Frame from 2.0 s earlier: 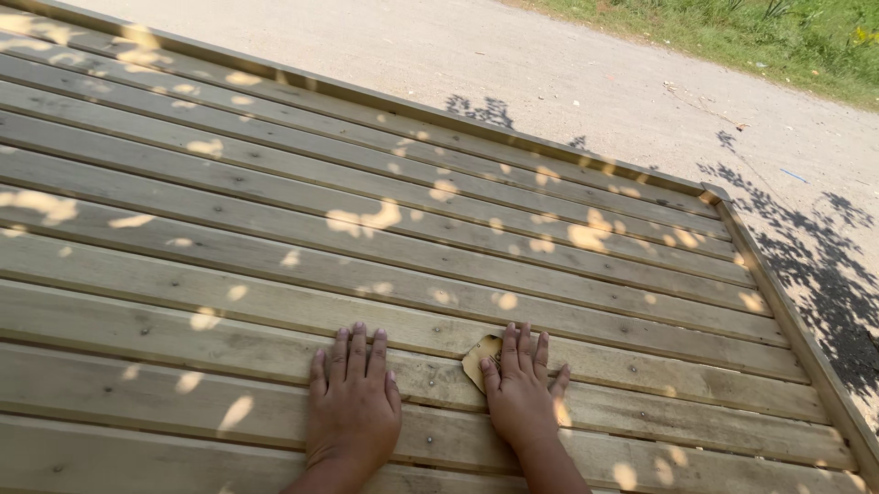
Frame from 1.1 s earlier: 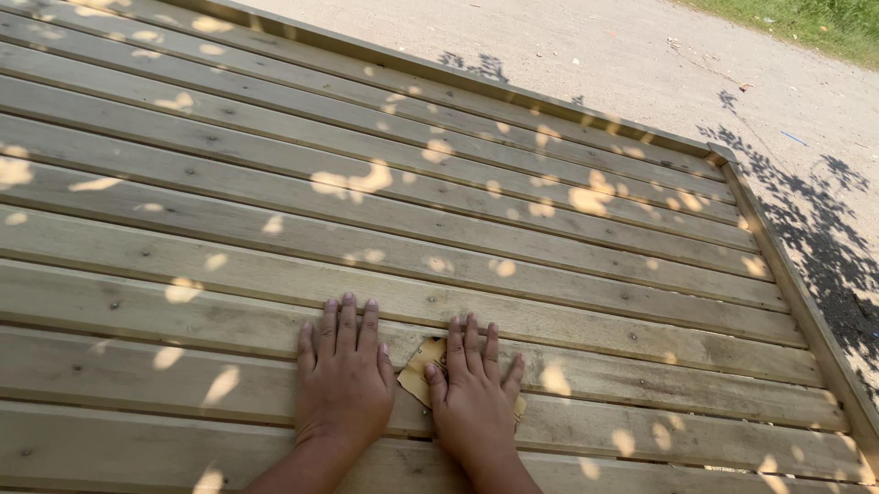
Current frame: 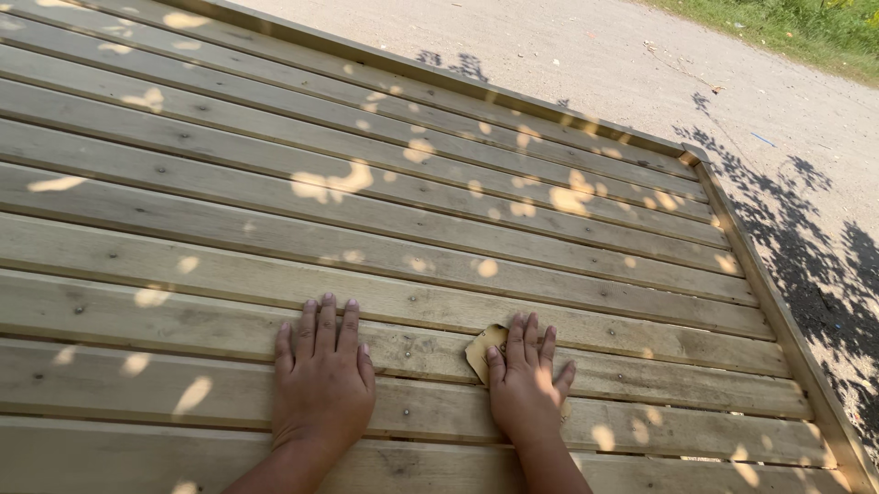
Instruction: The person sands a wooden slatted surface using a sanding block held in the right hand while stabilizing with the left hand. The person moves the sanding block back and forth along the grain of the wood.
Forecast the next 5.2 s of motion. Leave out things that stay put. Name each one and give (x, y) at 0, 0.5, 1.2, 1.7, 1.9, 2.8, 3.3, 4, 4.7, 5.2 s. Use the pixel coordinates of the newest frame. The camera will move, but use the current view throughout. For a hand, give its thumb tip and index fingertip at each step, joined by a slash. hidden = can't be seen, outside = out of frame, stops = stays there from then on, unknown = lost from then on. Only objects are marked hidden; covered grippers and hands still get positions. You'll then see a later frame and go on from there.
tan sandpaper pad: (508, 365) (488, 419) (485, 386) (431, 472) (478, 398) (545, 325) (525, 421) (525, 425) (397, 348) (576, 351)
left hand: (362, 349)/(349, 297) (351, 355)/(340, 303) (504, 391)/(474, 338) outside/(471, 466) (511, 414)/(510, 362) (578, 353)/(573, 311) (548, 463)/(563, 408) (542, 468)/(555, 415) (410, 376)/(432, 336) (590, 376)/(602, 349)
right hand: (495, 349)/(521, 316) (472, 400)/(501, 362) outside outside outside (610, 464)/(660, 458) (610, 465)/(661, 459) (611, 465)/(660, 455) stops

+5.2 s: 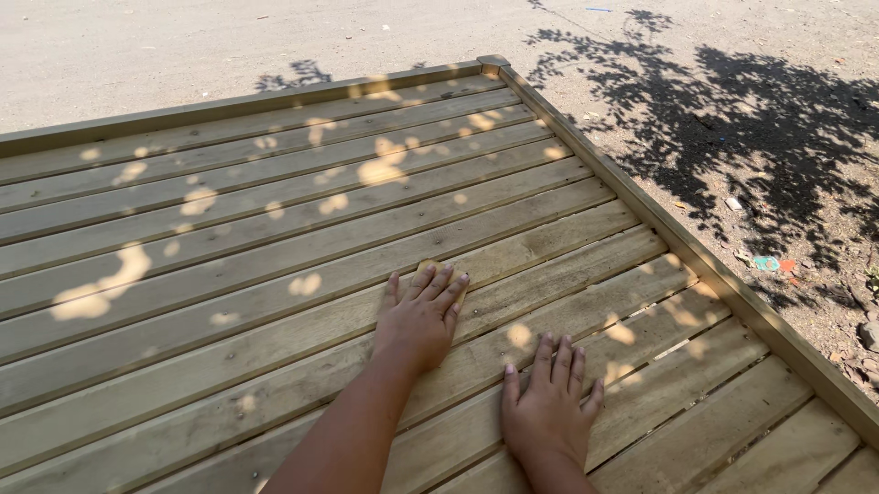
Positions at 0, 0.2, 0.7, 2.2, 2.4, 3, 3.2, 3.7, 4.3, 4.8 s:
tan sandpaper pad: (433, 291) (284, 359) (247, 277) (424, 311) (405, 371) (411, 351) (406, 355) (405, 328) (369, 329) (448, 280)
left hand: (451, 307)/(458, 276) (309, 370)/(316, 324) (274, 276)/(262, 245) (453, 333)/(463, 291) (427, 400)/(439, 350) (432, 374)/(436, 331) (424, 382)/(435, 337) (424, 350)/(431, 310) (391, 341)/(407, 307) (470, 287)/(474, 260)

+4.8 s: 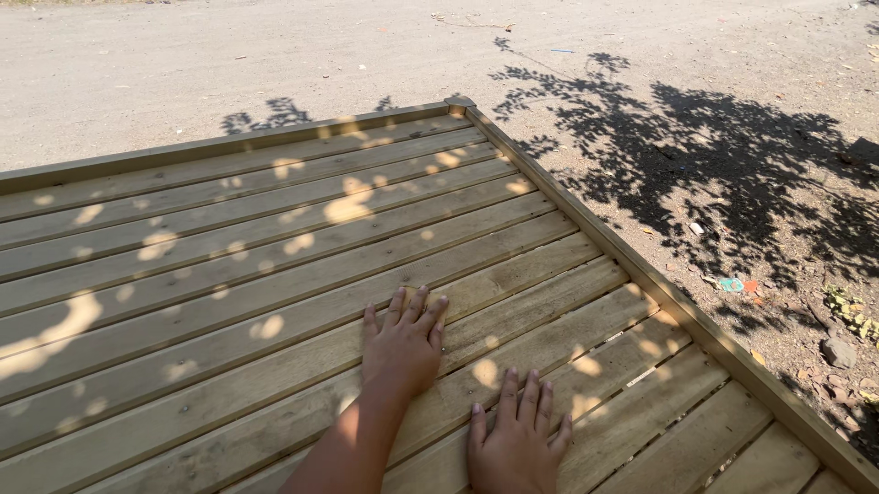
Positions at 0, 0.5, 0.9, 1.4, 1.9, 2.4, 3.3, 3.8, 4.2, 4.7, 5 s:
tan sandpaper pad: (416, 318) (381, 353) (396, 392) (398, 317) (376, 312) (384, 371) (396, 321) (394, 328) (363, 427) (297, 354) (283, 341)
left hand: (438, 325)/(442, 296) (398, 368)/(405, 328) (420, 408)/(427, 359) (419, 324)/(421, 289) (397, 317)/(399, 286) (406, 389)/(415, 349) (418, 329)/(417, 298) (415, 334)/(421, 309) (383, 447)/(398, 399) (318, 359)/(319, 323) (301, 345)/(283, 314)

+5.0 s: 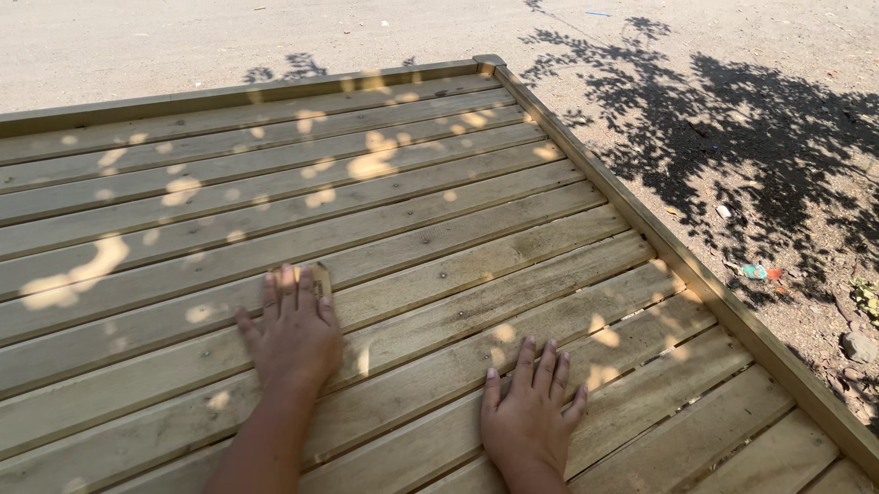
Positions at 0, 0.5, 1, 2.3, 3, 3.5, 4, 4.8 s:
tan sandpaper pad: (302, 295) (225, 310) (419, 245) (342, 485) (409, 419) (435, 292) (419, 369) (432, 317)
left hand: (320, 300)/(303, 268) (245, 307)/(239, 272) (440, 251)/(438, 222) outside/(375, 444) (438, 442)/(438, 383) (460, 297)/(456, 258) (442, 385)/(447, 336) (458, 326)/(453, 287)

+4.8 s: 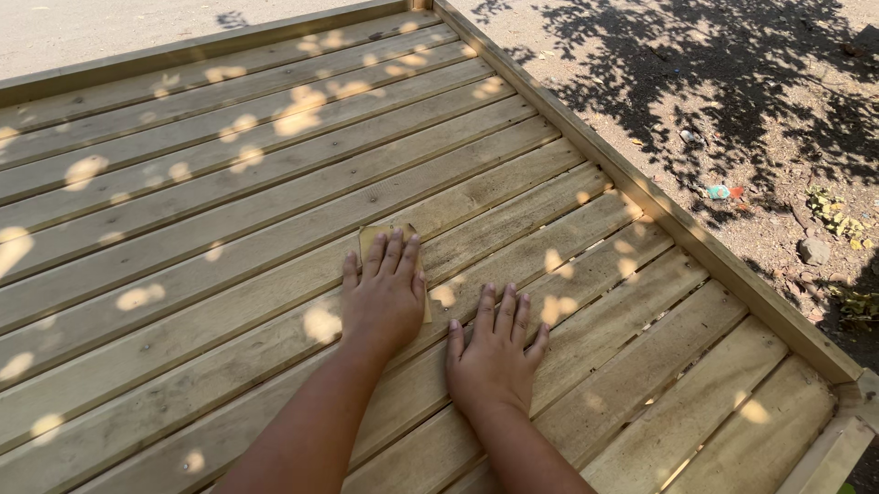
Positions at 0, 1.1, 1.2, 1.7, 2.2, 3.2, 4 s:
tan sandpaper pad: (393, 270) (361, 367) (358, 376) (381, 333) (392, 258) (322, 315) (457, 342)
left hand: (419, 276)/(411, 238) (392, 377)/(394, 322) (390, 385)/(391, 331) (410, 355)/(412, 304) (415, 263)/(411, 228) (347, 324)/(353, 287) (481, 365)/(485, 315)
right hand: (456, 322)/(492, 283) (458, 321)/(495, 282) (457, 321)/(495, 284) (458, 320)/(496, 282) (460, 318)/(496, 282) (460, 319)/(496, 281) (569, 390)/(605, 342)

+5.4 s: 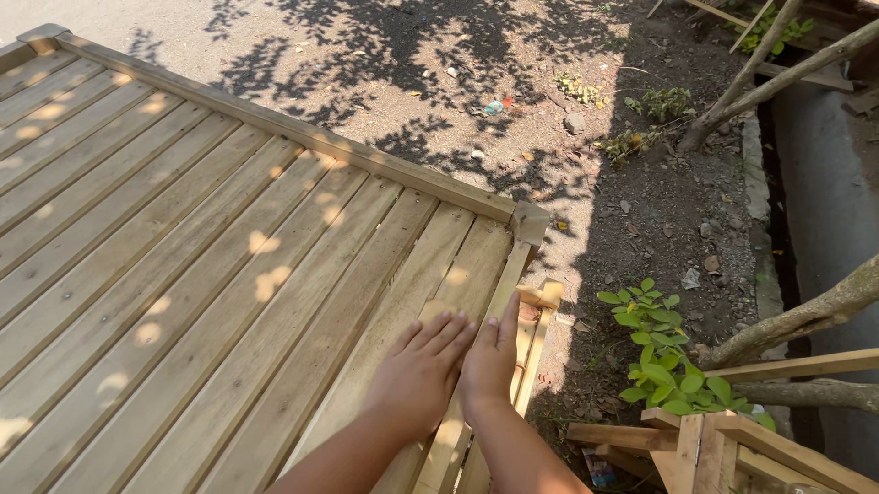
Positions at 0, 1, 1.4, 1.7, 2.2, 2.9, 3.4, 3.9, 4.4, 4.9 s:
tan sandpaper pad: (437, 336) (389, 436) (476, 246) (406, 392) (472, 256) outside (418, 382) (457, 305) (475, 265) (418, 389)
left hand: (452, 372)/(464, 332) (411, 453)/(425, 419) (491, 271)/(500, 242) (421, 425)/(435, 384) (490, 274)/(500, 245) outside (446, 395)/(458, 351) (480, 318)/(492, 287) (504, 269)/(505, 248) (446, 405)/(458, 365)
right hand: (492, 322)/(514, 295) (488, 320)/(510, 295) (489, 321)/(507, 294) (488, 319)/(511, 295) (487, 320)/(510, 296) (489, 315)/(513, 292) (487, 327)/(507, 302) (532, 221)/(541, 192) (512, 207)/(512, 182) (495, 282)/(506, 241)

